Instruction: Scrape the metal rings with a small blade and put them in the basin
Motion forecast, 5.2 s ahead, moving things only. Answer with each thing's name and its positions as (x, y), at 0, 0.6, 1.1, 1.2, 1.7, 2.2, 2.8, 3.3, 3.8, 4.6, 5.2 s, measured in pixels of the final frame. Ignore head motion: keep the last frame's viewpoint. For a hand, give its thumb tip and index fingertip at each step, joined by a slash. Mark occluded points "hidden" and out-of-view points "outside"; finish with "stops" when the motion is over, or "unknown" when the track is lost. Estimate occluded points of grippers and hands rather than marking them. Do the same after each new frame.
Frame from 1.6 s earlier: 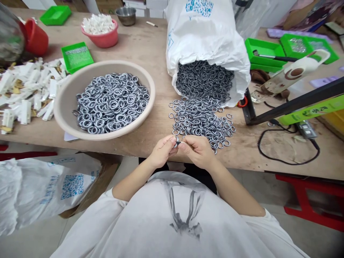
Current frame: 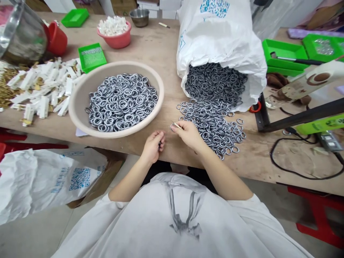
small blade with white handle: (177, 126) (196, 139) (190, 141) (190, 141) (188, 141) (179, 119) (194, 138) (191, 141) (194, 136) (198, 128) (198, 135)
handful of metal rings: (160, 145) (183, 150) (181, 151) (181, 151) (179, 150) (168, 147) (180, 149) (179, 152) (180, 155) (176, 138) (181, 147)
silver metal ring: (173, 128) (192, 136) (189, 138) (189, 138) (186, 139) hidden hidden hidden hidden hidden hidden
silver metal ring: hidden hidden hidden hidden hidden hidden (187, 136) (184, 143) (184, 150) hidden hidden
left hand: (166, 131)/(165, 134) (193, 134)/(185, 144) (191, 134)/(184, 144) (192, 135)/(184, 144) (190, 137)/(182, 144) (175, 140)/(178, 137) (189, 135)/(186, 142) (187, 136)/(182, 147) (186, 139)/(181, 151) (187, 133)/(184, 136) (189, 133)/(183, 141)
right hand: (170, 128)/(170, 132) (189, 139)/(185, 134) (187, 143)/(191, 149) (187, 143)/(191, 149) (184, 142)/(190, 151) (180, 121)/(183, 119) (184, 142)/(184, 138) (188, 143)/(189, 147) (193, 129)/(194, 140) (189, 125)/(191, 131) (190, 134)/(190, 136)

